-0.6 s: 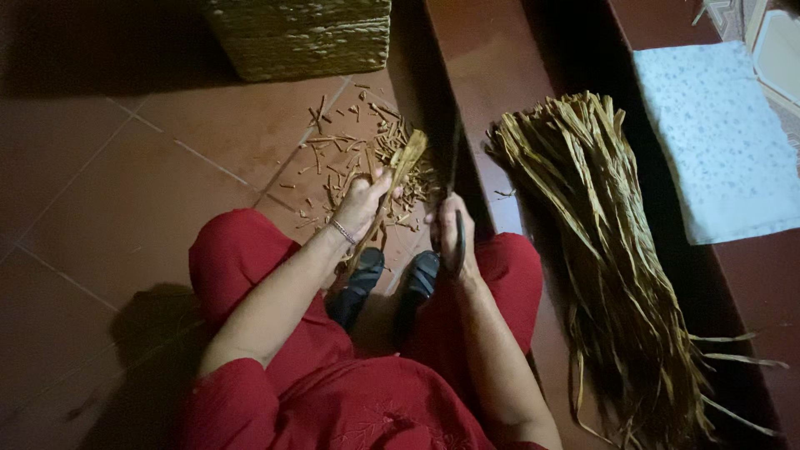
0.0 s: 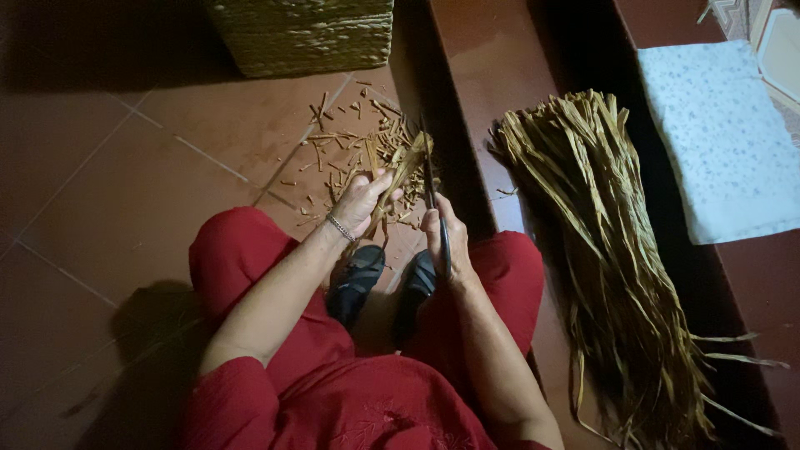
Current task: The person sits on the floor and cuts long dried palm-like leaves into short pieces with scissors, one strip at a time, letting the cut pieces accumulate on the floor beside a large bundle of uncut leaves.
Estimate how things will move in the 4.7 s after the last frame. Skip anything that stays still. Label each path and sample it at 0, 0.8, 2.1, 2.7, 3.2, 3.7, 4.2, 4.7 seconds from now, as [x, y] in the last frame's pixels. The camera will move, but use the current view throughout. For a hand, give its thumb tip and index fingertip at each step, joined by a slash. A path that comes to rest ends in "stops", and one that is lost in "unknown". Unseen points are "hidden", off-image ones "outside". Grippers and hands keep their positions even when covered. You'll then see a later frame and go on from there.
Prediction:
large black scissors: [432, 200] [429, 198] [471, 189] [484, 188] [474, 187] [468, 185] [470, 186] [528, 200]
small bunch of dried leaf strips: [394, 181] [392, 180] [394, 186] [415, 209] [411, 209] [414, 214] [416, 213] [436, 218]
left hand: [389, 173]/[398, 179] [406, 174]/[404, 179] [407, 182]/[409, 169] [425, 213]/[428, 191] [419, 216]/[435, 195] [415, 224]/[427, 208] [422, 224]/[433, 182] [411, 225]/[413, 219]
right hand: [431, 209]/[431, 191] [429, 211]/[425, 199] [441, 197]/[451, 186] [439, 202]/[461, 181] [429, 206]/[453, 180] [423, 211]/[445, 184] [425, 207]/[447, 186] [480, 196]/[510, 184]

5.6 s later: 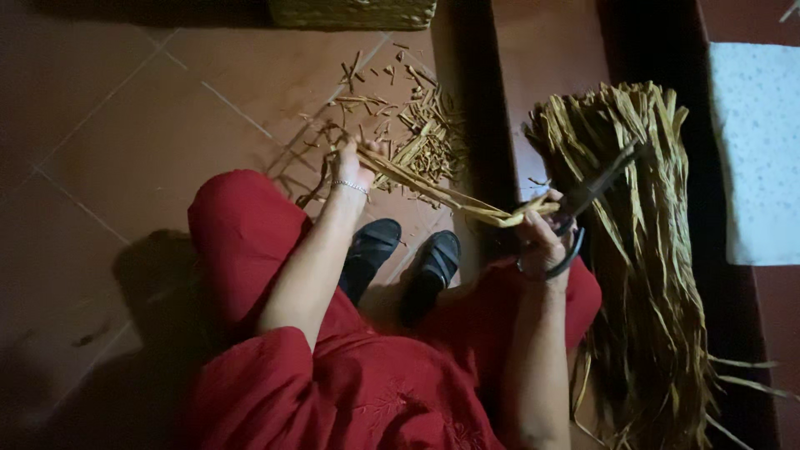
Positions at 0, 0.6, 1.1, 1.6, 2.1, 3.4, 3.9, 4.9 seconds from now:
large black scissors: [578, 202] [603, 218] [565, 209] [487, 197] [447, 200] [496, 202] [509, 196] [493, 207]
small bunch of dried leaf strips: [431, 191] [433, 186] [396, 181] [375, 154] [382, 145] [398, 157] [400, 164] [395, 169]
left hand: [349, 129]/[359, 133] [336, 110]/[342, 113] [359, 78]/[356, 83] [393, 76]/[389, 72] [408, 93]/[406, 88] [427, 131]/[441, 137] [426, 164]/[434, 170] [412, 166]/[433, 160]
right hand: [532, 214]/[548, 189] [566, 229]/[575, 207] [526, 213]/[542, 204] [470, 208]/[496, 181] [460, 206]/[439, 203] [518, 199]/[470, 202] [537, 206]/[492, 182] [513, 195]/[470, 211]

